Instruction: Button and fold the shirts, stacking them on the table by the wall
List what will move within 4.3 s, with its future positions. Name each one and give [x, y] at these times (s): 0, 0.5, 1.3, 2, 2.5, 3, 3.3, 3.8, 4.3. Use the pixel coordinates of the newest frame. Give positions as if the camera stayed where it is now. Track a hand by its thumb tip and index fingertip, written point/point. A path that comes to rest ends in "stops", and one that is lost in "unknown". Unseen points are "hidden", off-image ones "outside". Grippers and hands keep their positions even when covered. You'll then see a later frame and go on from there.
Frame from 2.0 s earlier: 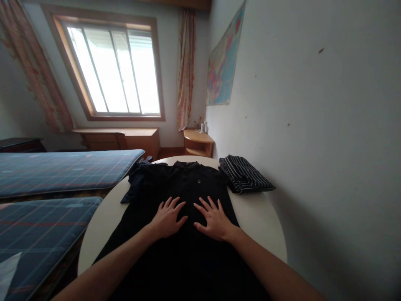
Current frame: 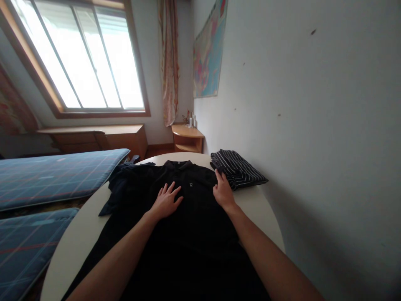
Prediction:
right hand: [218, 186]/[216, 168] [204, 193]/[193, 184] [199, 170]/[197, 168] [203, 170]/[202, 167] [192, 181]/[194, 179] [190, 178]/[194, 174] [195, 178]/[203, 172] [188, 177]/[193, 174] [187, 188]/[194, 178]

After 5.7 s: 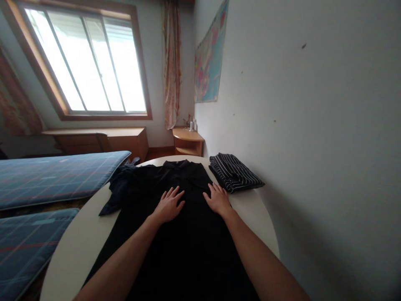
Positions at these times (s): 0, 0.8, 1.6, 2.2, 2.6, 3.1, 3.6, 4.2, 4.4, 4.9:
right hand: [205, 193]/[209, 184] [206, 189]/[211, 185] [217, 192]/[217, 188] [209, 188]/[210, 183] [188, 191]/[190, 184] [192, 205]/[191, 201] [198, 232]/[194, 223] [193, 230]/[186, 223] [193, 228]/[190, 220] [191, 259]/[186, 256]

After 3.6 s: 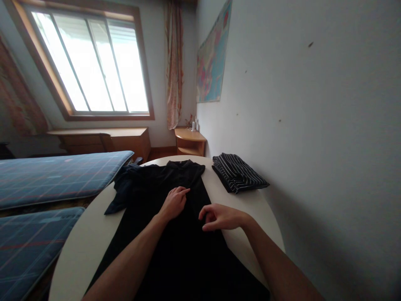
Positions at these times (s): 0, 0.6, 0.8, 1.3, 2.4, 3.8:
left hand: [184, 195]/[191, 190] [186, 199]/[188, 190] [186, 199]/[188, 191] [187, 199]/[190, 191] [187, 200]/[188, 191] [189, 204]/[189, 192]
right hand: [203, 232]/[199, 223] [198, 230]/[191, 222] [198, 228]/[194, 220] [197, 259]/[191, 256] [193, 251]/[183, 221] [188, 193]/[186, 182]

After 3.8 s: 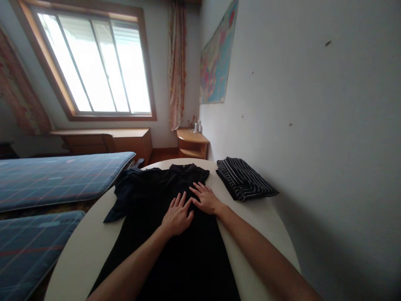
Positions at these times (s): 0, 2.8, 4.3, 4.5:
black polo shirt: [177, 225] [174, 215] [175, 219] [175, 220]
left hand: [192, 213]/[192, 199] [193, 219]/[199, 204] stops

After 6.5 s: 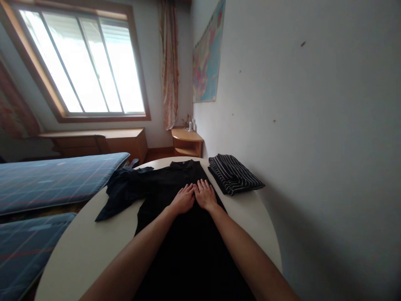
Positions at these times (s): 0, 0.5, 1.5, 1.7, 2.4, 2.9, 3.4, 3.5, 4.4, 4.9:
black polo shirt: [182, 221] [183, 223] [183, 222] [184, 222] [182, 222] [183, 223] [183, 222] [183, 222] [182, 215] [183, 211]
left hand: [194, 197]/[197, 187] [178, 200]/[176, 190] [184, 217]/[188, 205] [188, 228]/[191, 209] [147, 194]/[142, 186] [147, 191]/[144, 182] [161, 203]/[167, 193] [159, 202]/[163, 191] [148, 197]/[153, 197] [148, 200]/[154, 198]
right hand: [194, 185]/[199, 181] [196, 186]/[202, 182] [192, 193]/[197, 185] [192, 196]/[197, 186] [194, 196]/[197, 188] [193, 196]/[195, 189] [192, 198]/[193, 190] [190, 201]/[189, 193] [172, 187]/[171, 186] [169, 174]/[169, 169]

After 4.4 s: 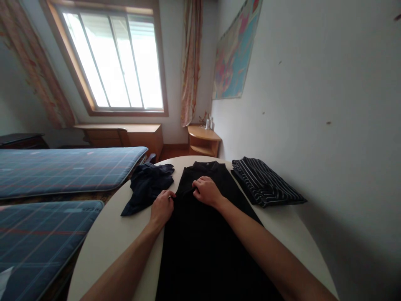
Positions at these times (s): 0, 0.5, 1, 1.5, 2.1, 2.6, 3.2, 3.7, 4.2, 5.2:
black polo shirt: [205, 222] [205, 217] [204, 212] [204, 215] [204, 221] [214, 222] [221, 225] [219, 226] [219, 227] [224, 232]
left hand: [170, 198]/[175, 198] [170, 201]/[176, 200] [171, 202]/[178, 200] [171, 198]/[173, 196] [175, 196]/[174, 197] [191, 199]/[191, 195] [216, 219]/[216, 202] [212, 214]/[210, 198] [205, 247]/[207, 229] [222, 277]/[228, 255]
right hand: [195, 190]/[193, 188] [190, 175]/[189, 169] [186, 165]/[183, 164] [174, 180]/[176, 175] [175, 189]/[178, 180] [189, 181]/[183, 175] [219, 187]/[215, 183] [214, 199]/[214, 188] [216, 201]/[212, 196] [218, 200]/[214, 196]

